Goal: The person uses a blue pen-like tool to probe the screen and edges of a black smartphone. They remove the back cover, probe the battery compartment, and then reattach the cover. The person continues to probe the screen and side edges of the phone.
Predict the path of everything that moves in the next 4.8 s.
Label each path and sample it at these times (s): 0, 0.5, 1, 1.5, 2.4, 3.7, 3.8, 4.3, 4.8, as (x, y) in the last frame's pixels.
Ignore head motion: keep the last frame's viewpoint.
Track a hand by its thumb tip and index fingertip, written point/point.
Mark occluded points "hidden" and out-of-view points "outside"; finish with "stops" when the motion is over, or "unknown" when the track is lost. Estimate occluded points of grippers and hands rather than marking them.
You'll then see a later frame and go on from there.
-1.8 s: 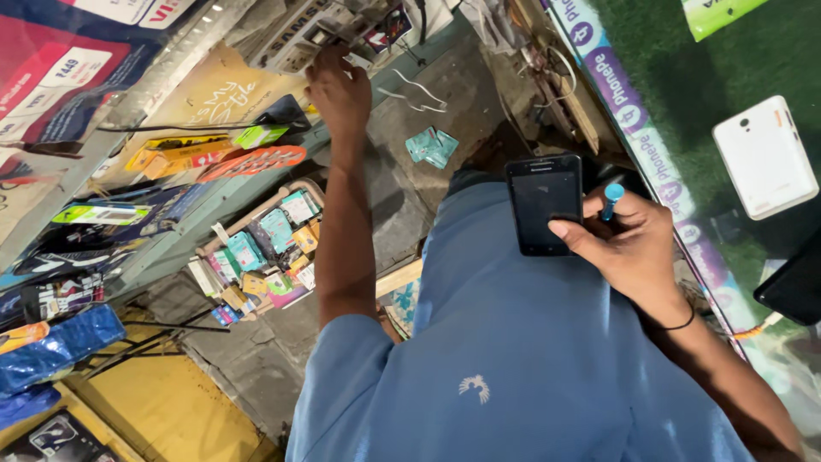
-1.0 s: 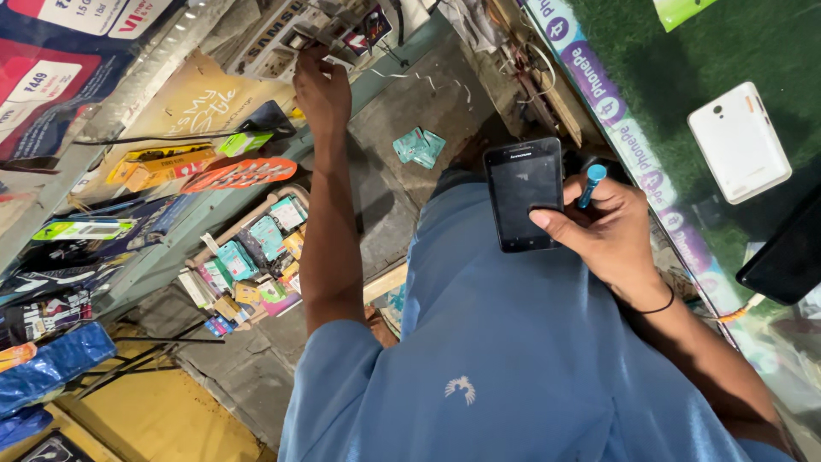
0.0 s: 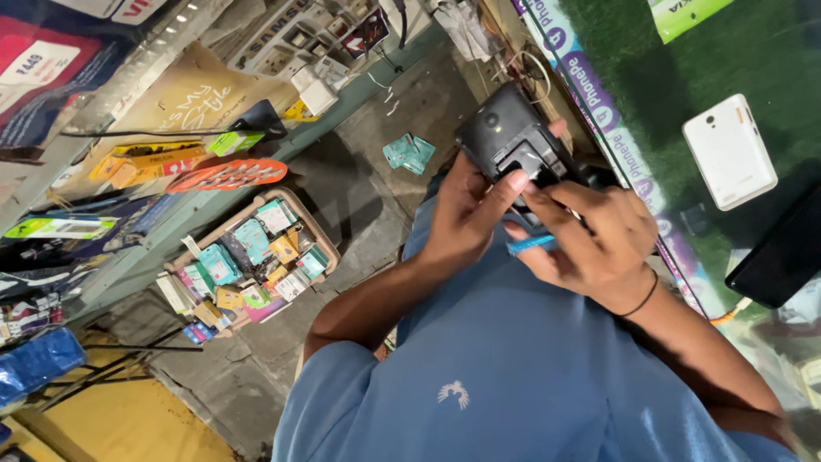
black smartphone: (520, 151) (542, 177) (546, 176) (553, 168) (559, 179) (557, 181) (557, 182) (552, 189) (555, 204)
blue precision screwdriver: (539, 241) (577, 235) (587, 235) (591, 235) (568, 253) (598, 207) (591, 201) (581, 210) (580, 224)
left hand: (518, 179)/(517, 127) (533, 205)/(531, 158) (538, 209)/(533, 158) (546, 211)/(543, 145) (548, 205)/(548, 155) (554, 210)/(537, 154) (551, 214)/(538, 150) (547, 214)/(529, 175) (543, 234)/(527, 202)
right hand: (516, 224)/(534, 196) (551, 232)/(557, 183) (556, 222)/(564, 181) (554, 229)/(569, 176) (563, 222)/(561, 187) (540, 233)/(596, 139) (540, 238)/(598, 137) (516, 235)/(593, 164) (530, 251)/(593, 191)

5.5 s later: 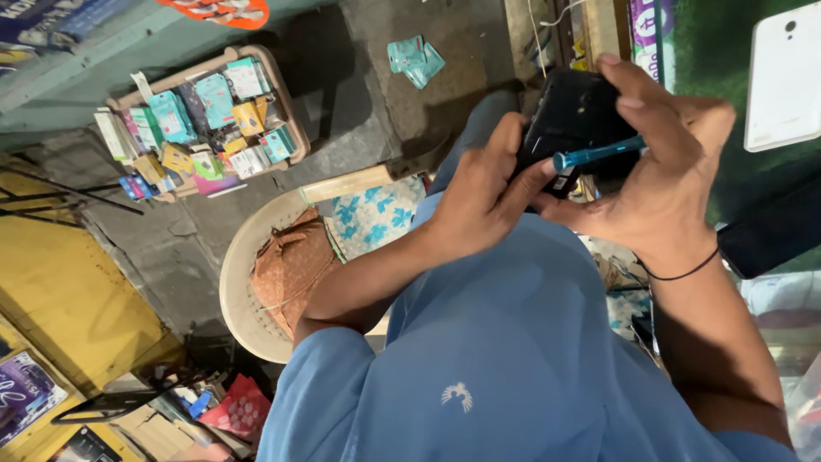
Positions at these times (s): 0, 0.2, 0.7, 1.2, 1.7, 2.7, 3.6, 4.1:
black smartphone: (573, 132) (559, 131) (503, 107) (482, 83) (433, 117) (426, 117) (425, 113) (423, 108)
blue precision screwdriver: (603, 151) (580, 150) (523, 122) (504, 101) (462, 153) (448, 148) (444, 148) (438, 146)
left hand: (548, 164)/(528, 149) (544, 163)/(522, 151) (496, 138)/(479, 130) (477, 104)/(465, 94) (428, 126)/(423, 120) (414, 129)/(413, 123) (412, 125)/(411, 118) (410, 121)/(409, 116)
right hand: (528, 180)/(623, 99) (543, 186)/(598, 85) (483, 146)/(534, 70) (479, 116)/(506, 68) (461, 155)/(453, 142) (432, 135)/(443, 134) (432, 130)/(437, 132) (428, 127)/(433, 129)

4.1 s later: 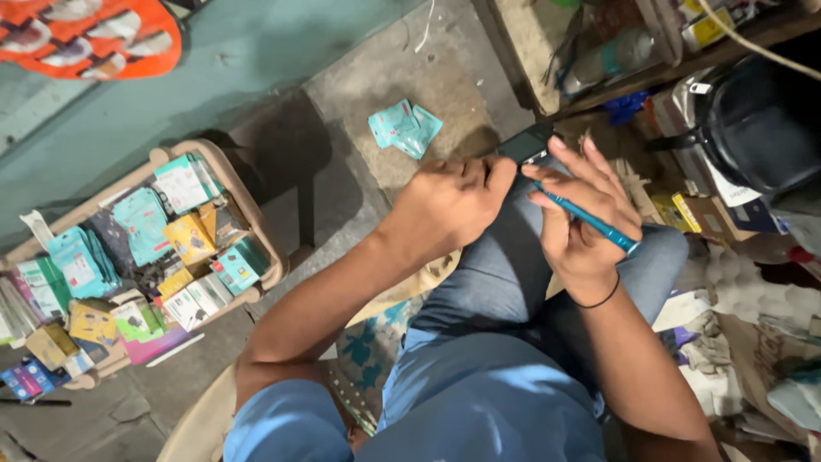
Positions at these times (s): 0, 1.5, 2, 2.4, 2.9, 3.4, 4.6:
black smartphone: (516, 151) (488, 143) (489, 145) (488, 147) (488, 143) (484, 143) (473, 141)
blue precision screwdriver: (580, 214) (541, 266) (542, 270) (542, 269) (543, 267) (541, 267) (531, 263)
left hand: (491, 184)/(489, 174) (462, 138)/(458, 145) (462, 149)/(458, 144) (461, 143)/(457, 147) (463, 141)/(459, 147) (463, 143)/(455, 142) (454, 158)/(449, 141)
right hand: (544, 183)/(560, 184) (503, 218)/(533, 218) (505, 221)/(536, 223) (506, 225)/(538, 225) (505, 222)/(537, 222) (503, 220)/(535, 220) (493, 215)/(524, 214)

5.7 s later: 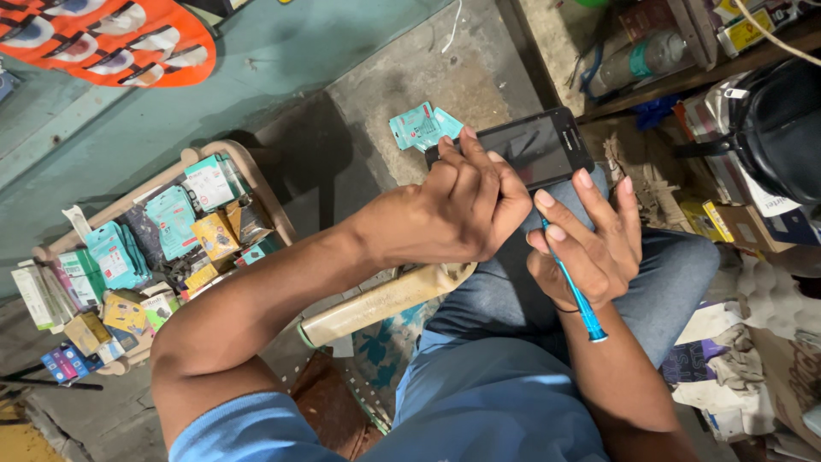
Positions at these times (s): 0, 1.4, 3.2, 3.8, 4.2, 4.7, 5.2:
black smartphone: (511, 157) (447, 132) (420, 149) (453, 121) (488, 151) (520, 219) (529, 227)
blue precision screwdriver: (571, 280) (576, 105) hidden (522, 79) (579, 148) (607, 235) (631, 233)
left hand: (499, 166)/(482, 160) (445, 152)/(436, 148) (413, 154)/(402, 146) (433, 126)/(433, 123) (459, 146)/(472, 143) (486, 232)/(505, 219) (506, 267)/(534, 239)
right hand: (531, 232)/(563, 230) (561, 107)/(554, 113) unknown

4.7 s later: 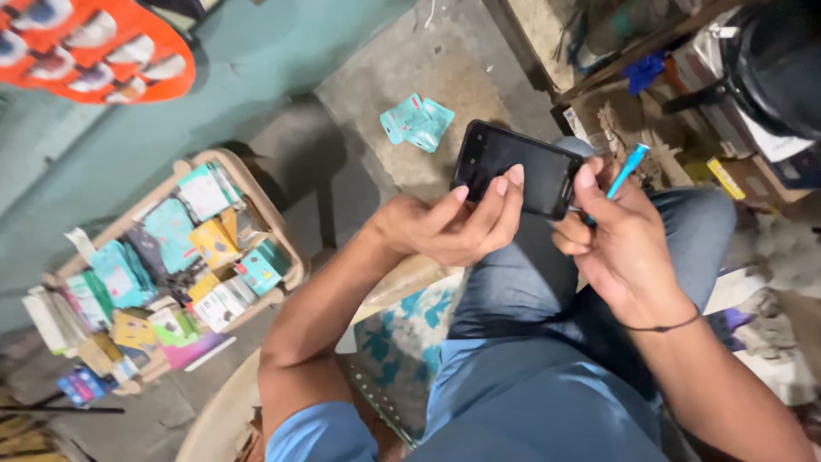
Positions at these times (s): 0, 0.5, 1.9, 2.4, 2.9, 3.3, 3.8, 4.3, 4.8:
black smartphone: (520, 173) (529, 176) (595, 190) (569, 180) (557, 158) (545, 161) (567, 174) stops
blue precision screwdriver: (618, 181) (645, 171) hidden hidden hidden (734, 171) hidden hidden hidden
left hand: (482, 189)/(502, 173) (506, 220)/(535, 183) (583, 209)/(557, 213) (558, 199)/(537, 204) (545, 183)/(521, 189) (538, 183)/(515, 189) (555, 200)/(528, 208) (552, 202)/(524, 216) (553, 210)/(525, 221)
right hand: (591, 175)/(591, 181) (604, 160)/(604, 162) outside unknown

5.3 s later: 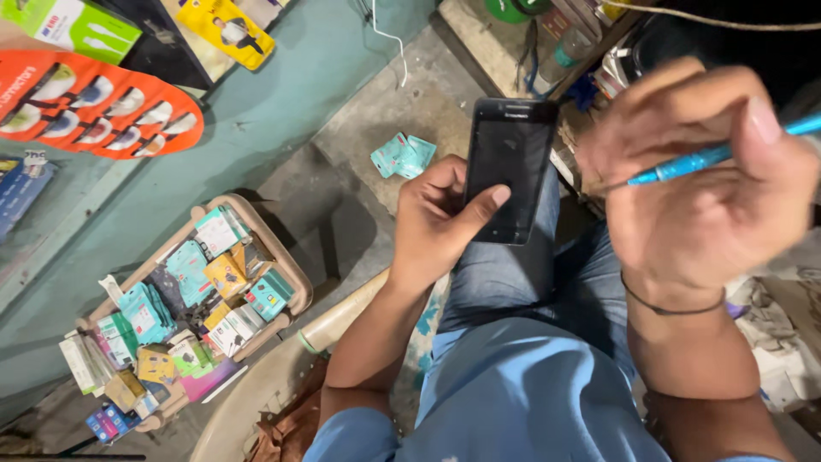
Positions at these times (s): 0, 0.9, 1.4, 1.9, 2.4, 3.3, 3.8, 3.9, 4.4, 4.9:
black smartphone: (508, 171) (504, 170) (510, 182) (508, 186) (510, 204) (531, 252) (528, 252) (529, 251) (530, 257) (529, 260)
blue precision screwdriver: (712, 157) (658, 96) (618, 151) (628, 163) (632, 179) (718, 283) (705, 276) (703, 267) (705, 260) (702, 273)
left hand: (501, 193)/(479, 200) (493, 195)/(477, 179) (471, 190)/(479, 175) (473, 199)/(481, 181) (471, 222)/(497, 192) (495, 272)/(478, 262) (508, 274)/(481, 266) (506, 274)/(479, 266) (502, 285)/(490, 249) (504, 292)/(488, 254)
right hand: (745, 131)/(641, 160) (627, 104)/(610, 93) (553, 189)/(566, 139) (552, 201)/(570, 149) (553, 214)/(567, 164) (699, 286)/(651, 255) (656, 278)/(636, 245) (674, 268)/(644, 242) (677, 263)/(651, 243) (685, 280)/(646, 252)

